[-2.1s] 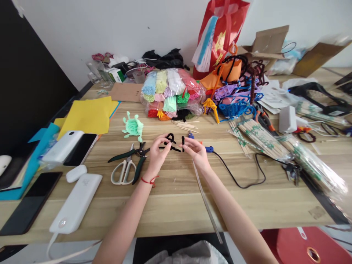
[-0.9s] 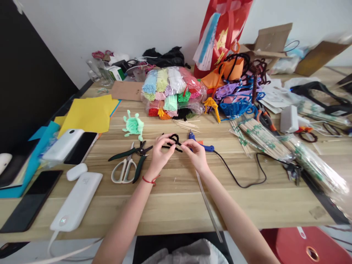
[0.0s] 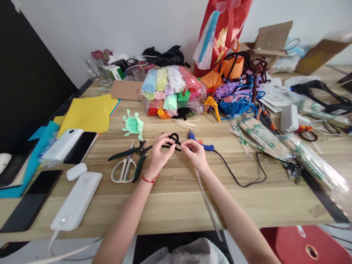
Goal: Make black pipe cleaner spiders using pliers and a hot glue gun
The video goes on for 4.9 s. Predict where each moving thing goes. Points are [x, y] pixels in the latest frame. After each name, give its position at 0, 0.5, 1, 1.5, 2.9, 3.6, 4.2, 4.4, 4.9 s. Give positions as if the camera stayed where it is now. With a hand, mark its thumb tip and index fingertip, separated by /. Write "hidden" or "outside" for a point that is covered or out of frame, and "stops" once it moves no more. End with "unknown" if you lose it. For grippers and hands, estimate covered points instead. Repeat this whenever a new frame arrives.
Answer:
black pipe cleaner ring with prongs: [173, 139] [174, 139] [174, 139] [174, 139] [179, 144] stops
left hand: [175, 145]/[174, 145] [175, 145]/[174, 146] [175, 146]/[174, 146] [175, 146]/[174, 146] [181, 152]/[180, 150] unknown
right hand: [181, 146]/[182, 147] [181, 146]/[182, 147] [181, 146]/[183, 147] [181, 146]/[183, 147] [185, 146]/[188, 144] [184, 147]/[188, 145] [185, 145]/[190, 144] stops

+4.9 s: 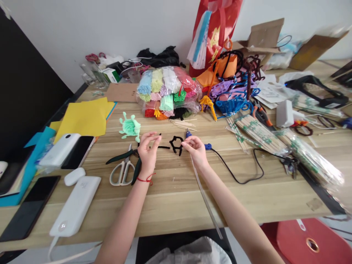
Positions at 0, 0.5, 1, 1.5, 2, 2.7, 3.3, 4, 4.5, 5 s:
black pipe cleaner ring with prongs: [177, 144] [176, 145] [176, 145] [175, 146] [175, 146] [176, 146] [176, 146] [175, 152] stops
left hand: [160, 139]/[160, 138] [160, 139]/[160, 137] [163, 140]/[164, 137] [166, 141]/[165, 135] [166, 142]/[164, 142] [166, 141]/[166, 141] [167, 143]/[166, 143] [174, 151]/[165, 142] stops
right hand: [183, 144]/[187, 142] [182, 144]/[187, 142] [181, 145]/[186, 142] [181, 145]/[186, 142] [181, 145]/[185, 143] [181, 145]/[186, 142] [182, 144]/[185, 143] [176, 151]/[172, 151] stops

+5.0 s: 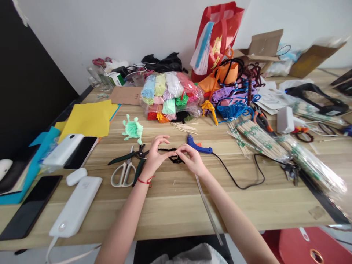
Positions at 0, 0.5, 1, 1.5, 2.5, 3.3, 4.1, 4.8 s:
black pipe cleaner ring with prongs: [177, 155] [182, 148] [179, 150] [178, 150] [175, 148] [179, 143] [179, 144] [178, 147]
left hand: [176, 153]/[169, 145] [164, 143]/[165, 142] [169, 147]/[167, 147] [169, 146]/[168, 147] [173, 150]/[171, 149] [174, 150]/[173, 148] [176, 151]/[174, 150] [176, 152]/[177, 151]
right hand: [178, 153]/[176, 154] [188, 144]/[187, 145] [187, 144]/[183, 146] [183, 147]/[183, 149] [183, 147]/[180, 148] [186, 145]/[184, 147] [187, 145]/[185, 145] [184, 147]/[183, 147]

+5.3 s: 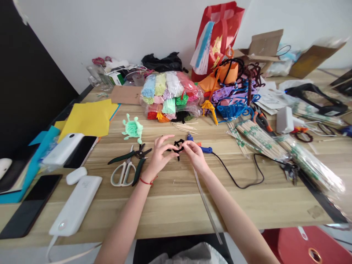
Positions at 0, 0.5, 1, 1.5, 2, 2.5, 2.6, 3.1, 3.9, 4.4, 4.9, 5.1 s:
black pipe cleaner ring with prongs: [178, 147] [179, 146] [181, 145] [174, 142] [166, 137] [166, 137] [166, 137] [165, 137] [168, 137] stops
blue hot glue gun: [196, 144] [196, 144] [196, 144] [196, 144] [193, 146] [194, 140] [199, 135] [192, 146] stops
left hand: [178, 154]/[178, 151] [179, 155]/[176, 151] [180, 156]/[178, 153] [177, 152]/[174, 150] [168, 144]/[165, 142] [170, 145]/[167, 142] [169, 144]/[167, 141] [168, 144]/[169, 138] unknown
right hand: [185, 146]/[183, 147] [184, 146]/[183, 147] [184, 146]/[183, 148] [186, 144]/[187, 145] [190, 153]/[185, 141] [194, 148]/[192, 133] [197, 144]/[200, 128] [194, 142]/[189, 138] [192, 142]/[187, 140] stops

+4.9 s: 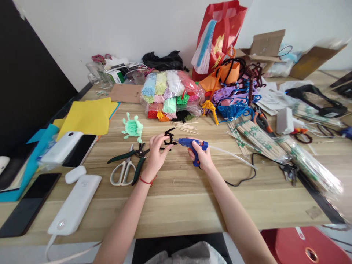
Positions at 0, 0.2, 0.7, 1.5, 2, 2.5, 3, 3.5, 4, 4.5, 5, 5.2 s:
black pipe cleaner ring with prongs: [169, 137] [170, 137] [169, 137] [169, 137] [167, 136] [162, 133] [161, 133] [163, 135] [173, 139] stops
short black pipe cleaner piece: [163, 149] [163, 149] [163, 149] [163, 149] [163, 149] [163, 149] [172, 156] [181, 148] [183, 145] stops
left hand: [172, 146]/[170, 138] [172, 146]/[170, 138] [171, 146]/[170, 139] [171, 146]/[170, 139] [169, 144]/[166, 136] [161, 140]/[157, 132] [161, 140]/[157, 132] [165, 142]/[161, 134] [174, 149]/[175, 141] [175, 150]/[176, 143] stops
right hand: [193, 142]/[186, 140] [193, 142]/[187, 139] [192, 142]/[186, 139] [192, 143]/[186, 139] [186, 147]/[187, 137] [186, 154]/[180, 145] [171, 158]/[176, 158] [181, 149]/[179, 148] [187, 150]/[183, 146] [188, 151]/[182, 147] stops

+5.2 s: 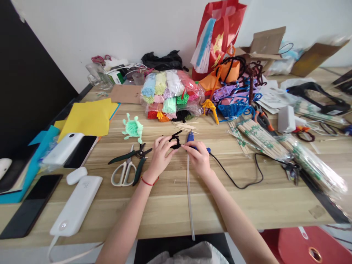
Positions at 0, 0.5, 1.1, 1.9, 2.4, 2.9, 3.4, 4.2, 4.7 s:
black pipe cleaner ring with prongs: [175, 141] [176, 141] [176, 140] [176, 141] [177, 142] [182, 149] [181, 148] [179, 144] [179, 144]
left hand: [176, 151]/[177, 143] [176, 151]/[178, 144] [177, 151]/[178, 145] [177, 151]/[178, 145] [178, 152]/[178, 144] [181, 157]/[180, 150] [184, 163]/[182, 143] [179, 153]/[179, 152] [183, 158]/[180, 150]
right hand: [188, 151]/[180, 147] [188, 151]/[180, 147] [188, 151]/[180, 147] [187, 151]/[180, 147] [186, 151]/[181, 145] [186, 146]/[186, 143] [186, 149]/[186, 144] stops

